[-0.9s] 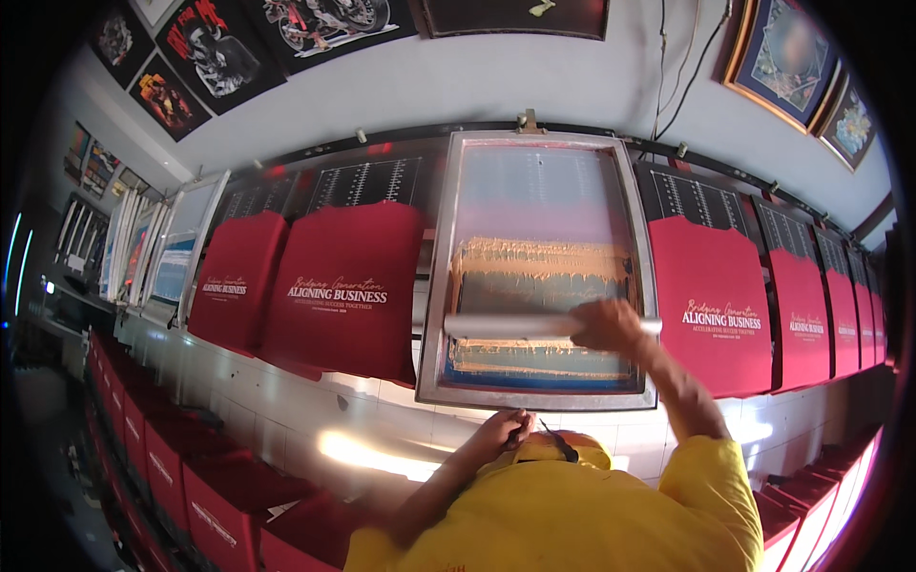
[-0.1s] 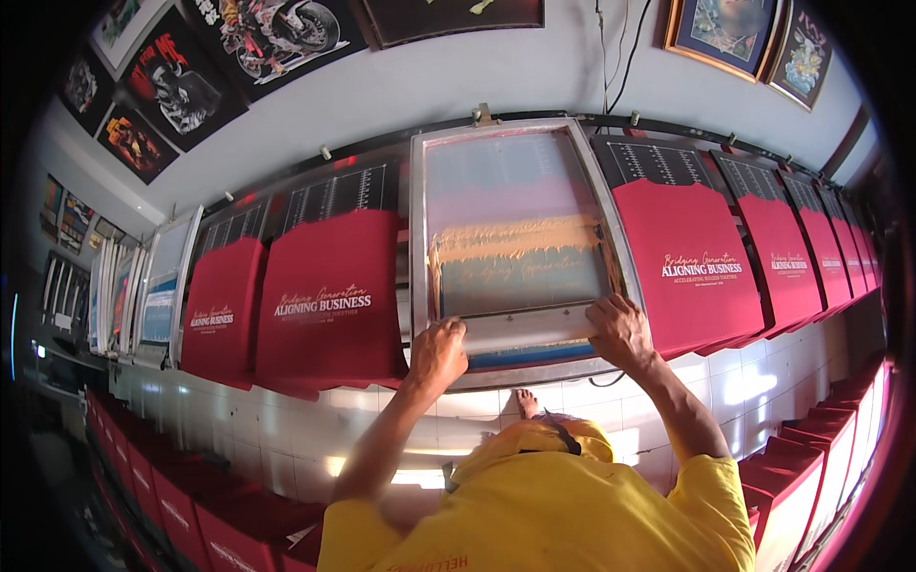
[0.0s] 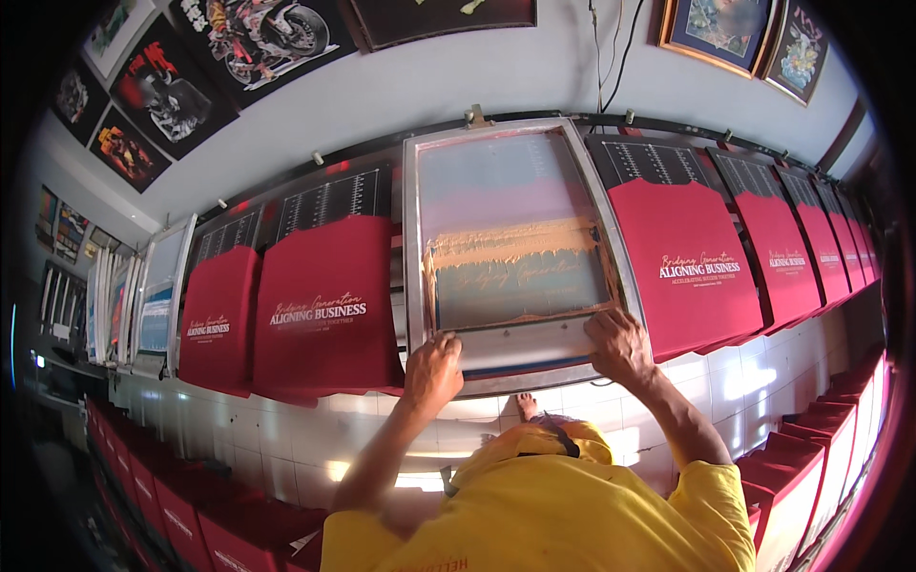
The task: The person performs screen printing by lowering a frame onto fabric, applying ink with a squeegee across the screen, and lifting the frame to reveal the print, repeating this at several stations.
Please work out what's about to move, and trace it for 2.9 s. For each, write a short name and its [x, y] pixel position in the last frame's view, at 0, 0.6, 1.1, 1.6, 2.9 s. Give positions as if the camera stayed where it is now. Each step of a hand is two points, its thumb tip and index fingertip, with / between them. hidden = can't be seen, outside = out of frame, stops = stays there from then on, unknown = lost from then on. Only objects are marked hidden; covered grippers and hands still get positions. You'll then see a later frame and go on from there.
long metal-handled squeegee: [524, 345] [510, 263] [524, 355] [509, 259] [527, 363]
left hand: [450, 360]/[456, 346] [440, 276]/[446, 270] [449, 364]/[456, 352] [440, 267]/[446, 262] [402, 345]/[396, 340]
right hand: [601, 342]/[596, 336] [576, 258]/[575, 255] [597, 347]/[594, 342] [578, 254]/[578, 251] [618, 302]/[625, 284]

